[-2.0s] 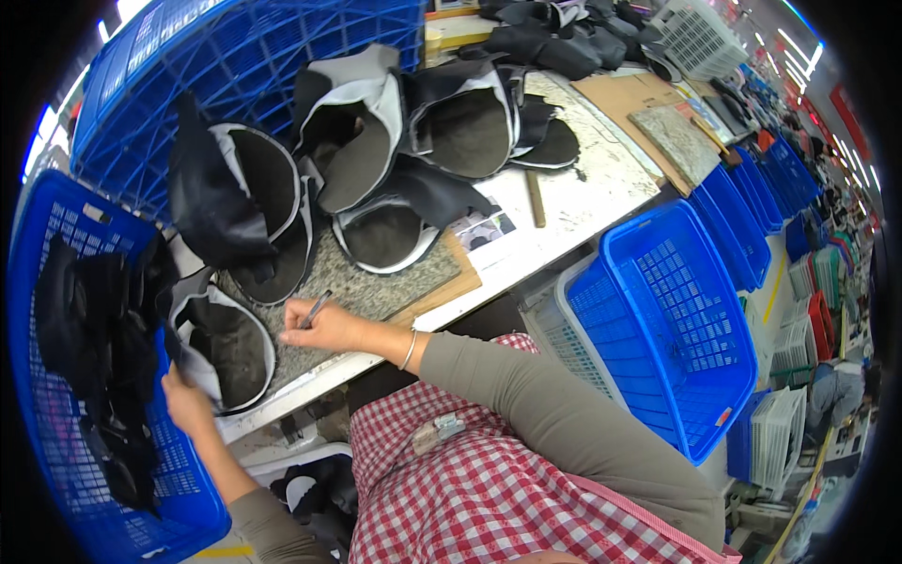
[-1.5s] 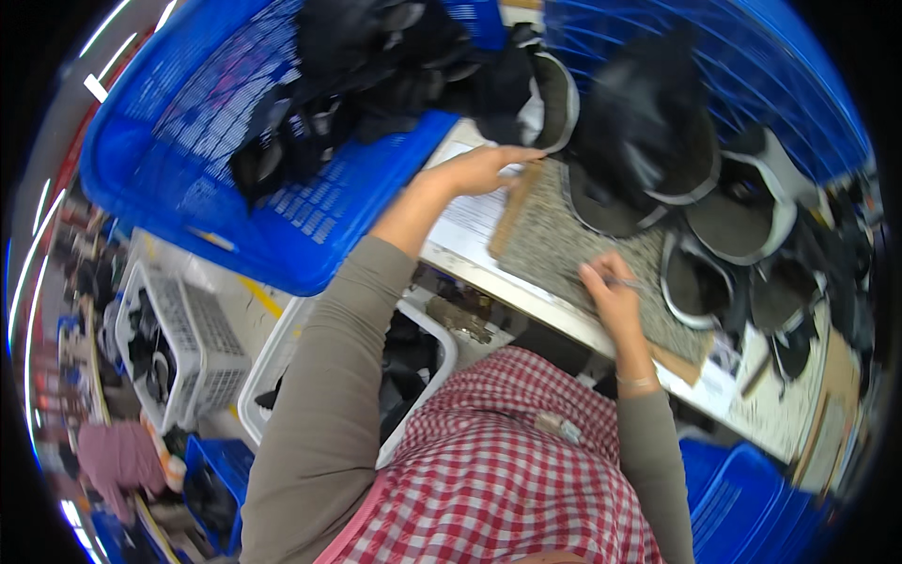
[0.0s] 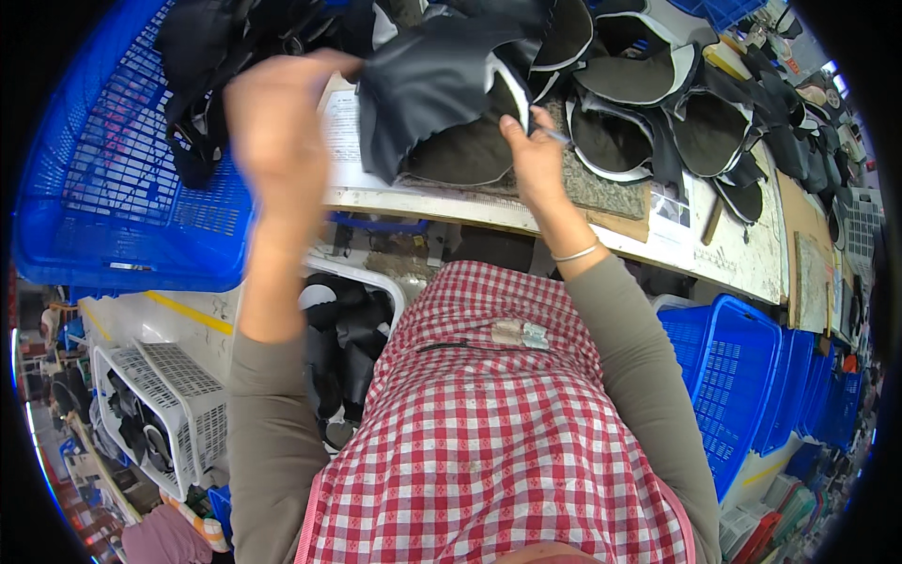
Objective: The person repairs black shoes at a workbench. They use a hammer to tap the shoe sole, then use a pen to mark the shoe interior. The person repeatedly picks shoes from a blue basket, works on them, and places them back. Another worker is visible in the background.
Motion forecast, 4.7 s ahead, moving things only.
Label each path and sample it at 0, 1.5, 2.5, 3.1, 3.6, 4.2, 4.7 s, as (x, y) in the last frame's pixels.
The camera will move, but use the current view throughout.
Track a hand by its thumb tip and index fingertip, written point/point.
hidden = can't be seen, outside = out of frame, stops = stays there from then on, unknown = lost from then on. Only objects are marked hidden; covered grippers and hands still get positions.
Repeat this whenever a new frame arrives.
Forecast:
pen: (551, 134) (575, 154) (687, 188) (678, 126) (653, 156) (536, 57) (548, 161)
black shoe upper with white lining: (444, 99) (429, 114) (547, 81) (644, 75) (633, 130) stops
black shoe upper with white lining: hidden hidden hidden hidden (210, 126) (403, 105) (445, 110)
black shoe upper with white lining: hidden hidden hidden hidden (268, 74) (315, 120) (315, 120)
left hand: (332, 106)/(362, 64) (493, 152)/(485, 136) (498, 86)/(485, 22) (321, 33)/(301, 12) (155, 151)/(142, 151) (328, 148)/(304, 99) (455, 188)/(462, 147)
right hand: (503, 115)/(510, 107) (536, 140)/(544, 152) (685, 155)/(663, 136) (656, 99)/(671, 80) (624, 115)/(629, 101) (471, 49)/(455, 48) (502, 148)/(494, 153)

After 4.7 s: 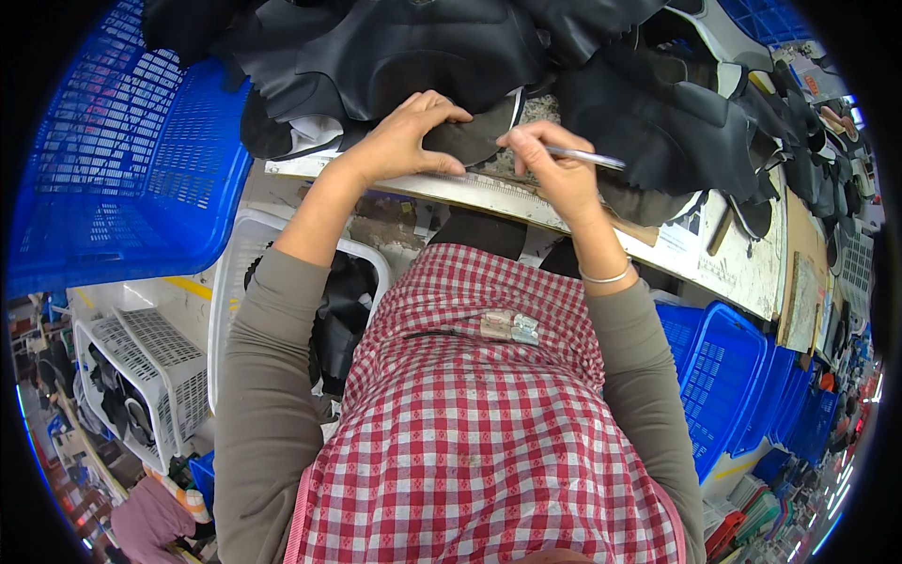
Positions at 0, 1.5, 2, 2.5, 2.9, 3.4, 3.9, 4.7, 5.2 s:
pen: (567, 152) (578, 149) (594, 171) (739, 189) (538, 265) (746, 185) (747, 241) (721, 308) (742, 281)
black shoe upper with white lining: (451, 78) (446, 87) (459, 39) (656, 109) (625, 152) (758, 140) (749, 160) (755, 249) (762, 267)
black shoe upper with white lining: (293, 85) (293, 85) (293, 85) (293, 85) (293, 85) (293, 85) (306, 75) (521, 90) (514, 91)
left hand: (455, 166)/(466, 120) (491, 68)/(494, 39) outside (632, 63)/(590, 42) (565, 98)/(548, 79) (595, 163)/(619, 116) (283, 91)/(272, 102) (546, 170)/(537, 120) (554, 182)/(537, 128)
right hand: (516, 131)/(505, 135) (533, 133)/(545, 145) (555, 150)/(564, 163) (744, 170)/(734, 178) (520, 272)/(496, 269) (728, 150)/(725, 139) (764, 206)/(759, 193) (728, 278)/(717, 287) (740, 254)/(727, 257)

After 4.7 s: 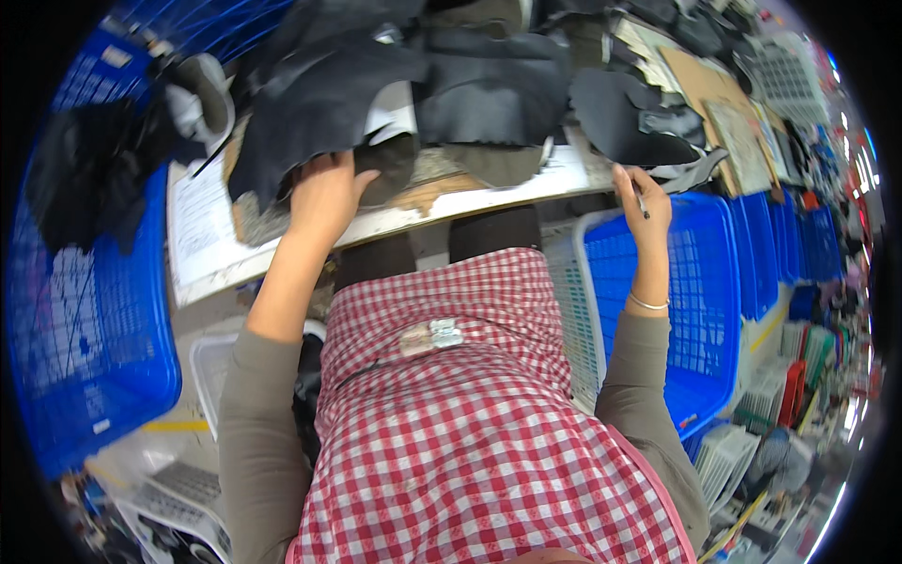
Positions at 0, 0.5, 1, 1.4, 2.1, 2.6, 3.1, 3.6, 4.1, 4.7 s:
pen: (638, 199) (648, 159) (435, 160) (441, 156) (599, 218) (734, 196) (685, 166) (598, 127) (592, 154) (653, 173)
black shoe upper with white lining: (190, 106) (190, 106) (190, 106) (190, 106) (190, 106) (190, 106) (190, 106) (190, 106) (137, 120) (290, 51)
black shoe upper with white lining: (634, 120) (659, 133) (659, 133) (659, 133) (659, 133) (659, 133) (695, 123) (592, 60) (576, 78) (576, 78)
black shoe upper with white lining: (327, 124) (319, 130) (329, 133) (335, 133) (316, 109) outside (373, 7) stops
left hand: (379, 180)/(349, 142) (390, 186)/(353, 149) (374, 151)/(355, 140) (377, 153)/(364, 147) (221, 138)/(232, 111) outside (401, 52)/(415, 64) (221, 164)/(210, 152) (131, 133)/(124, 146) unknown
right hand: (627, 166)/(624, 181) (629, 135)/(620, 146) (386, 171)/(403, 172) (394, 164)/(411, 167) (571, 177)/(556, 174) (724, 167)/(729, 176) (743, 145)/(740, 140) (570, 123)/(581, 111) (607, 150)/(555, 125) (647, 108)/(636, 60)

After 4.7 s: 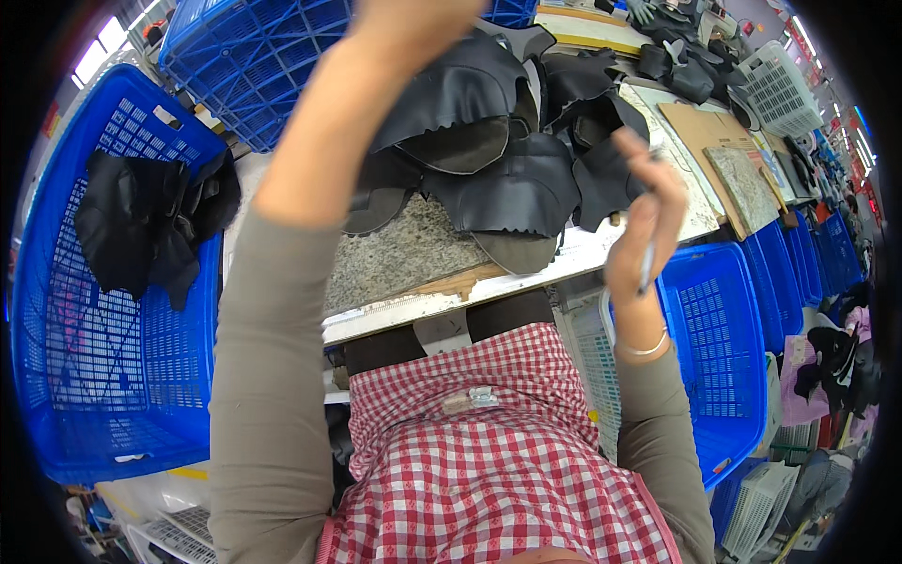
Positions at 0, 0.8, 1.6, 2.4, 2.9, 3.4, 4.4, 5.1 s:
pen: (650, 247) (644, 189) (594, 194) (582, 225) (420, 256) (423, 259) (637, 190) (653, 221)
black shoe upper with white lining: (349, 144) (570, 142) (558, 149) (549, 159) stops
black shoe upper with white lining: (124, 219) (116, 217) (347, 255) (339, 228) (351, 240) (356, 242) (487, 6) (584, 85)
left hand: outside (108, 254)/(82, 286) (371, 239)/(348, 238) (356, 247)/(344, 238) (379, 246)/(363, 241) (377, 246)/(363, 244) (554, 70)/(526, 57) (159, 261)/(156, 280)
right hand: (641, 200)/(633, 161) (625, 166)/(624, 151) (575, 172)/(586, 156) (565, 206)/(567, 184) (388, 267)/(403, 265) (390, 271)/(407, 269) (608, 158)/(605, 145) (648, 199)/(639, 174)

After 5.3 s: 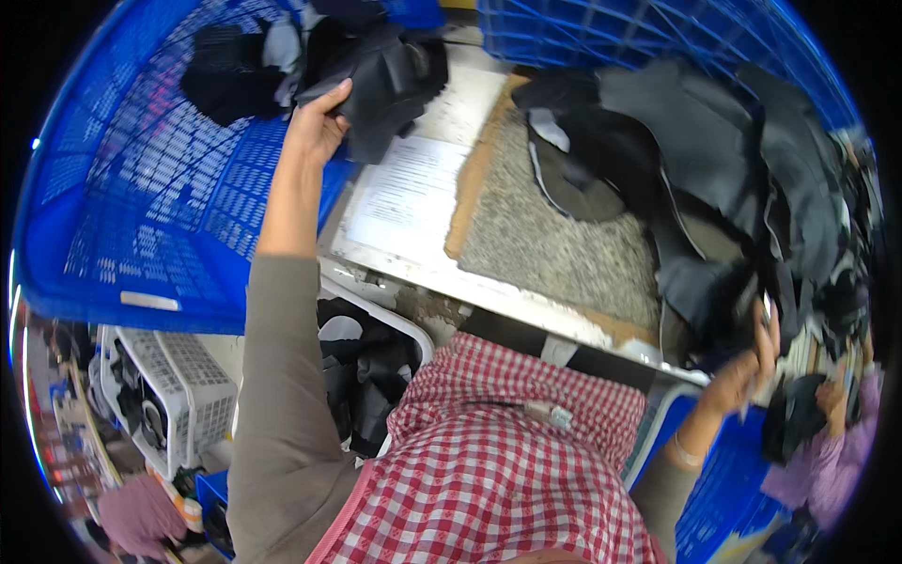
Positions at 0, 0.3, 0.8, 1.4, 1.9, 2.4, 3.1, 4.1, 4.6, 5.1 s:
pen: (758, 352) (711, 330) (767, 302) (692, 365) (614, 270) (589, 265) (619, 264) (622, 273) stops
black shoe upper with white lining: (763, 299) (763, 299) (746, 327) (744, 344) stops
black shoe upper with white lining: (378, 87) (525, 177) (501, 173) (538, 194) (514, 207) (524, 179) (527, 183) (763, 72) (781, 112) (781, 112)
black shoe upper with white lining: hidden hidden hidden hidden hidden hidden hidden (354, 69) (354, 69) (385, 53)
left hand: (345, 88)/(346, 87) (508, 215)/(513, 204) (450, 223)/(444, 191) (577, 244)/(572, 231) (538, 253)/(535, 235) (556, 188)/(545, 179) (575, 187)/(566, 184) (821, 158)/(802, 153) (376, 95)/(362, 84) (354, 58)/(351, 59)
right hand: (754, 349)/(761, 321) (703, 295)/(718, 286) (767, 274)/(770, 269) (677, 323)/(684, 311) (585, 257)/(583, 246) (550, 250)/(561, 255) (578, 246)/(587, 258) (588, 253)/(593, 257) (601, 264)/(590, 265) (599, 265)/(590, 271)

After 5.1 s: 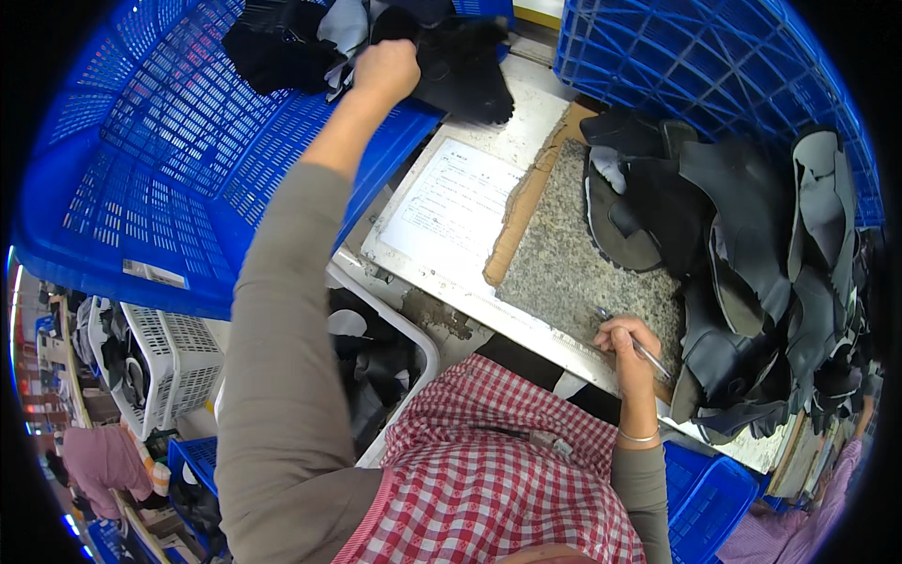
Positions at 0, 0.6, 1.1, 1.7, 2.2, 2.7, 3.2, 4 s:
pen: (634, 344) (621, 267) (677, 348) (675, 312) (674, 315) (675, 314) (653, 282) hidden
black shoe upper with white lining: (444, 63) (547, 276) (574, 220) (595, 230) (604, 246) (567, 246) (571, 207) (562, 241)
left hand: (405, 58)/(402, 58) (718, 230)/(696, 162) (588, 305)/(588, 251) (604, 276)/(611, 241) (601, 265)/(601, 238) (593, 254)/(600, 232) (608, 263)/(607, 233) (460, 423)/(442, 408)
right hand: (615, 327)/(605, 329) (589, 231)/(591, 212) (667, 320)/(641, 305) (664, 285)/(654, 280) (654, 289)/(645, 285) (648, 276)/(640, 280) (657, 279)/(667, 242) (598, 315)/(607, 293)

